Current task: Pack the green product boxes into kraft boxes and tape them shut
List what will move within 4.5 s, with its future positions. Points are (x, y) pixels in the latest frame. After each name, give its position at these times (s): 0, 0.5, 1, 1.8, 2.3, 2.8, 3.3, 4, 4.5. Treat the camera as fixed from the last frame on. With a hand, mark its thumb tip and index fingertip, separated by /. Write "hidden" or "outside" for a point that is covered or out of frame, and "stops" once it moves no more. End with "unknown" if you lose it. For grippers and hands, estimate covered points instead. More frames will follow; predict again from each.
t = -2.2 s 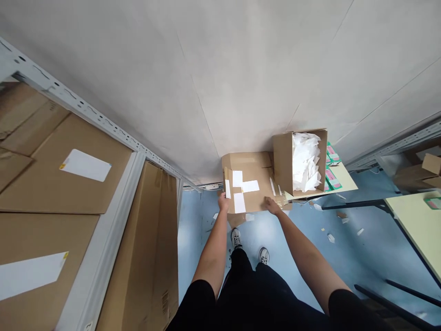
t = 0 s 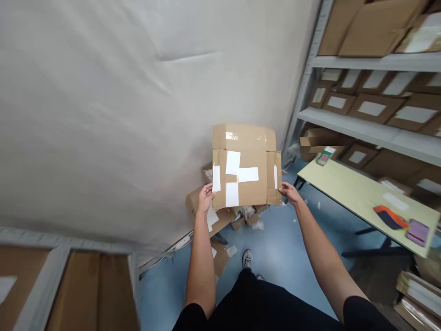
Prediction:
kraft box with white labels: (246, 167) (295, 164) (341, 174) (347, 168) (361, 148) (373, 165) (376, 166) (370, 161) (362, 161)
left hand: (217, 192)/(213, 184) (260, 171)/(262, 164) (299, 171)/(301, 165) (334, 153)/(335, 149) (360, 157)/(362, 151) (365, 140)/(358, 138) (373, 131)/(364, 132) (358, 136)/(352, 136) (347, 140)/(339, 142)
right hand: (278, 190)/(278, 186) (323, 196)/(328, 190) (366, 215)/(372, 212) (358, 201)/(359, 199) (345, 183)/(353, 174) (392, 185)/(392, 182) (405, 187)/(407, 186) (400, 176)/(407, 181) (395, 167)/(396, 170)

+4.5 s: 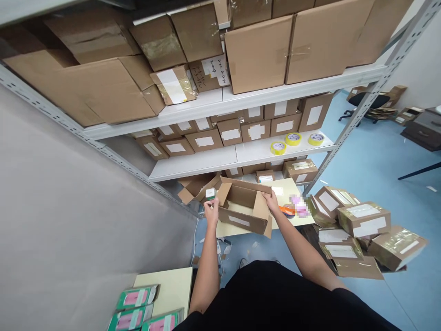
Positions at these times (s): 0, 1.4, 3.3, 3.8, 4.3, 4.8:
kraft box with white labels: (243, 206) (238, 210) (233, 217) (238, 211) (240, 215) (241, 215)
left hand: (216, 199)/(213, 205) (217, 208)/(204, 199) (209, 214)/(209, 216) (217, 209)/(216, 210) (220, 209)/(217, 211) (223, 208)/(218, 209)
right hand: (262, 193)/(265, 189) (258, 211)/(263, 198) (253, 212)/(254, 200) (258, 201)/(259, 191) (260, 207)/(262, 199) (283, 209)/(284, 207)

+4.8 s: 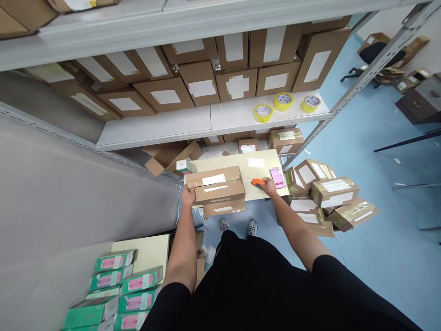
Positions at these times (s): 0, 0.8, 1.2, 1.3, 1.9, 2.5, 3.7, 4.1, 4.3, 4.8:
kraft box with white labels: (216, 189) (226, 186) (228, 185) (229, 185) (225, 186) (218, 190) stops
orange and blue tape dispenser: (260, 183) (265, 175) (238, 173) (234, 177) (235, 178) (231, 181) (218, 178) (214, 178) (213, 180) (218, 180)
left hand: (194, 184)/(189, 184) (203, 179)/(194, 175) (202, 176)/(197, 173) (202, 177)/(198, 173) (204, 178)/(197, 170) (221, 174)/(226, 169) (199, 173)/(203, 172) (196, 174)/(200, 173) (193, 176)/(196, 175) (193, 180)/(194, 181)
right hand: (260, 184)/(261, 182) (264, 178)/(266, 178) (238, 180)/(239, 175) (234, 181)/(236, 178) (234, 182)/(236, 178) (230, 184)/(233, 179) (219, 179)/(227, 180) (215, 180)/(224, 180) (214, 180)/(224, 181) (217, 179)/(227, 180)

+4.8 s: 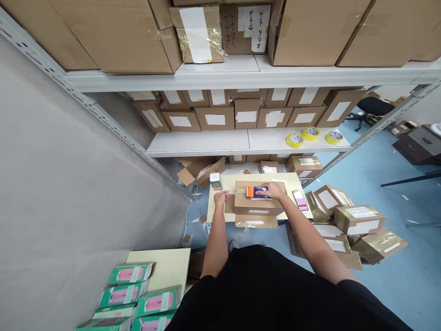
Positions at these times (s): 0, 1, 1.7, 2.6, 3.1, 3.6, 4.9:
orange and blue tape dispenser: (257, 192) (257, 191) (257, 190) (312, 192) (297, 196) (290, 200) (292, 205)
left hand: (229, 190)/(228, 192) (235, 188)/(237, 190) stops
right hand: (256, 191)/(263, 193) (254, 190)/(262, 190) (255, 190)/(260, 188) (311, 192)/(317, 191) (294, 197)/(296, 193) (288, 207)/(287, 206) (286, 193)/(285, 196)

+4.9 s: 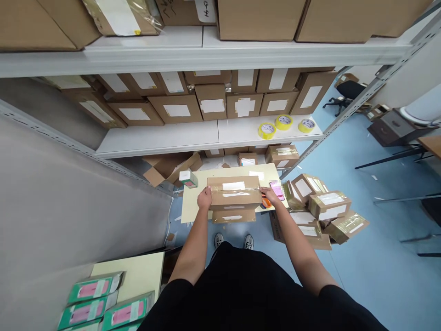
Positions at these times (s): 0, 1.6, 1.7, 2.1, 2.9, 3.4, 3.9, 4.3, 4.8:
kraft box with white labels: (234, 197) (226, 186) (227, 186) (227, 182) (225, 186) (229, 188) (229, 183) (230, 189) (223, 219)
right hand: (259, 189)/(258, 192) (246, 201)/(247, 195) (246, 200)/(247, 196) (253, 200)/(257, 190) (248, 189)/(253, 175) (242, 206)/(249, 185) (244, 200)/(248, 186) (244, 201)/(249, 185) (237, 219)/(233, 199)

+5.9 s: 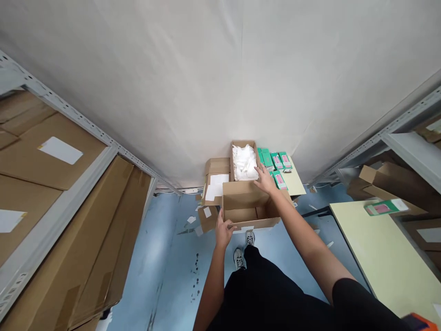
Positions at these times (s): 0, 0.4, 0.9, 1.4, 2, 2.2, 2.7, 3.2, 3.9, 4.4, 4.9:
kraft box with white labels: (249, 207) (250, 202) (250, 201) (246, 202) (261, 207) (288, 211) (381, 263) (429, 261) (439, 250) stops
small white packet: hidden hidden (250, 170) (250, 166) (259, 216) (283, 219) (369, 266) (412, 261) (416, 231) (419, 234) (419, 234)
green product box: (386, 207) (386, 207) (386, 207) (386, 207) (386, 207) (386, 207) (386, 207) (386, 207) (386, 207) (386, 202) (375, 193)
left hand: (234, 227)/(234, 226) (233, 218)/(233, 218) (233, 217)/(233, 216) (230, 219)/(228, 219) (241, 223)/(240, 222) (264, 225)/(263, 224) (339, 253)/(340, 253) (375, 239)/(377, 238) (407, 211)/(411, 205) (395, 200)/(393, 190) (386, 188)/(385, 182)
right hand: (254, 181)/(254, 167) (251, 173)/(244, 163) (252, 172)/(250, 173) (252, 166)/(250, 167) (263, 211)/(270, 196) (301, 219)/(306, 206) (418, 284)/(438, 278) outside outside (417, 198)/(405, 198) (420, 194)/(410, 192)

